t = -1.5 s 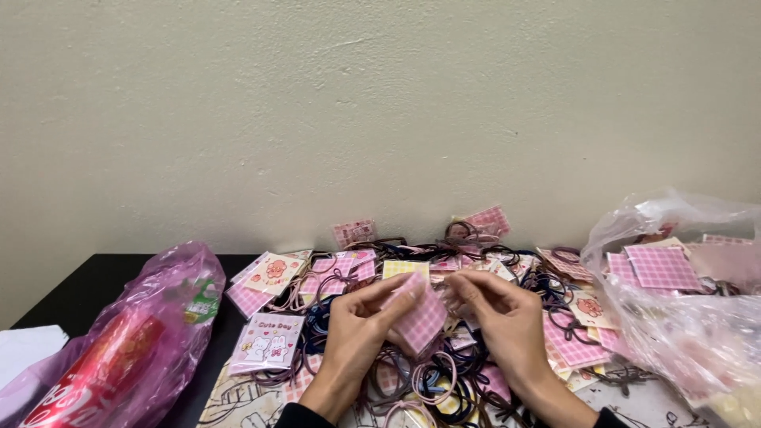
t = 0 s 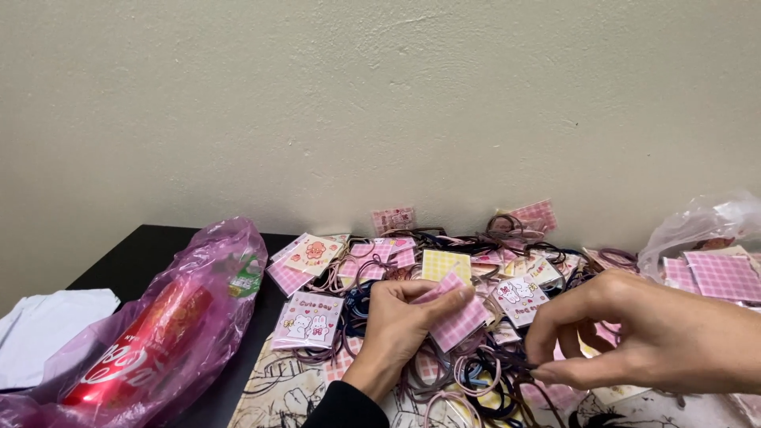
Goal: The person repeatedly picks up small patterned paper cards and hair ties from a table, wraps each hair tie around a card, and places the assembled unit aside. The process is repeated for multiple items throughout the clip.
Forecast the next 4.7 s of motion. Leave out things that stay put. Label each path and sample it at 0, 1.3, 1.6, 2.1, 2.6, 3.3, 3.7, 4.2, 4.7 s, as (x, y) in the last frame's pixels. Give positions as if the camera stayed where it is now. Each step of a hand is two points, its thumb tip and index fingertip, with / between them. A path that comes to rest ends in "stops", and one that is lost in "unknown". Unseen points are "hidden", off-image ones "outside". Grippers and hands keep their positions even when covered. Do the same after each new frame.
dark brown hair ties: (521, 366) (477, 305) (484, 305) (485, 315) (495, 284) (499, 295) (497, 300) (491, 292) (497, 297)
left hand: (469, 296)/(462, 295) (481, 307)/(466, 293) (476, 310)/(464, 291) (481, 313)/(463, 295) (480, 312)/(465, 294) (483, 308)/(470, 290) (478, 307)/(470, 291) (479, 297)/(471, 288) (475, 285)/(475, 284)
right hand: (539, 376)/(541, 383) (482, 296)/(479, 283) (482, 292)/(478, 286) (485, 296)/(478, 289) (492, 285)/(478, 281) (484, 288)/(476, 289) (486, 293)/(481, 294) (510, 314)/(471, 284) (480, 305)/(462, 298)

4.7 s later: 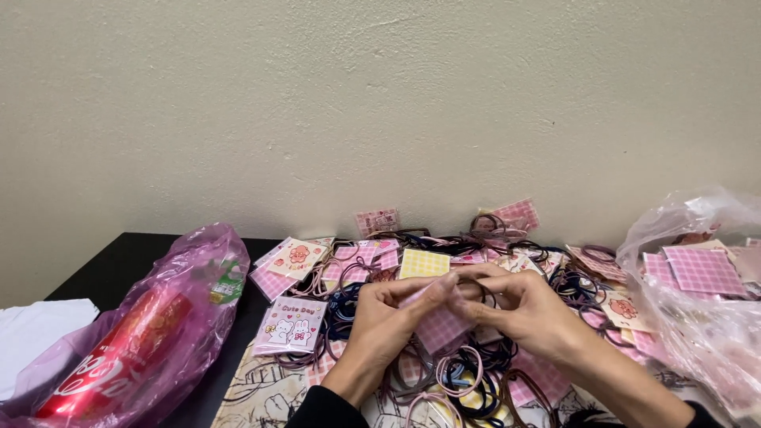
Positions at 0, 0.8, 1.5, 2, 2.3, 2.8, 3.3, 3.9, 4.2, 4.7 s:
pink plaid card packet: (436, 316) (442, 280) (449, 289) (445, 285) (450, 295) (447, 297) (443, 293) stops
left hand: (450, 286)/(453, 285) (444, 290)/(450, 284) (443, 287)/(451, 292) (447, 302)/(438, 271) (457, 304)/(459, 303) (447, 290)/(451, 290) (449, 294)/(449, 282) (457, 308)/(453, 286) (456, 301)/(454, 283) (454, 299)/(453, 283)
right hand: (458, 306)/(441, 299) (461, 298)/(451, 282) (448, 308)/(434, 303) (467, 297)/(465, 270) (474, 292)/(499, 237) (477, 285)/(478, 257) (498, 270)/(479, 274) (480, 280)/(472, 271) (484, 274)/(472, 271) (475, 284)/(473, 271)

